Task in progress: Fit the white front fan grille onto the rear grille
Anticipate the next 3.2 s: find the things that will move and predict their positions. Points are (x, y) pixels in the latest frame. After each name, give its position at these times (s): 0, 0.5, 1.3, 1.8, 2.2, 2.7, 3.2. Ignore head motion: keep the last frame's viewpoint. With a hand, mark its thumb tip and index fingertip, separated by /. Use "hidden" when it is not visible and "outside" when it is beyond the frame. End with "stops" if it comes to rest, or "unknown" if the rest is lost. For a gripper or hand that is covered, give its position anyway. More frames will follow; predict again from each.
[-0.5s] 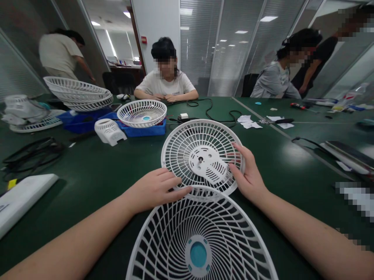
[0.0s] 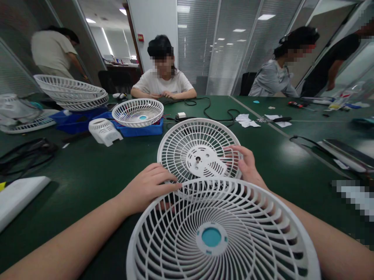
white front fan grille with blue center cap: (213, 236) (215, 166) (200, 162) stops
white rear fan grille with motor hub: (200, 157) (195, 151) hidden hidden hidden hidden hidden
left hand: (175, 204)/(181, 187) (175, 212)/(180, 181) (171, 193)/(159, 151) (170, 190)/(162, 152) (170, 191)/(161, 152) (167, 189)/(161, 150) (178, 191)/(165, 152)
right hand: (239, 162)/(232, 150) (277, 159)/(243, 147) (228, 180)/(243, 147) (229, 181)/(243, 149) (229, 183)/(241, 148) (227, 186)/(240, 152) (236, 180)/(239, 163)

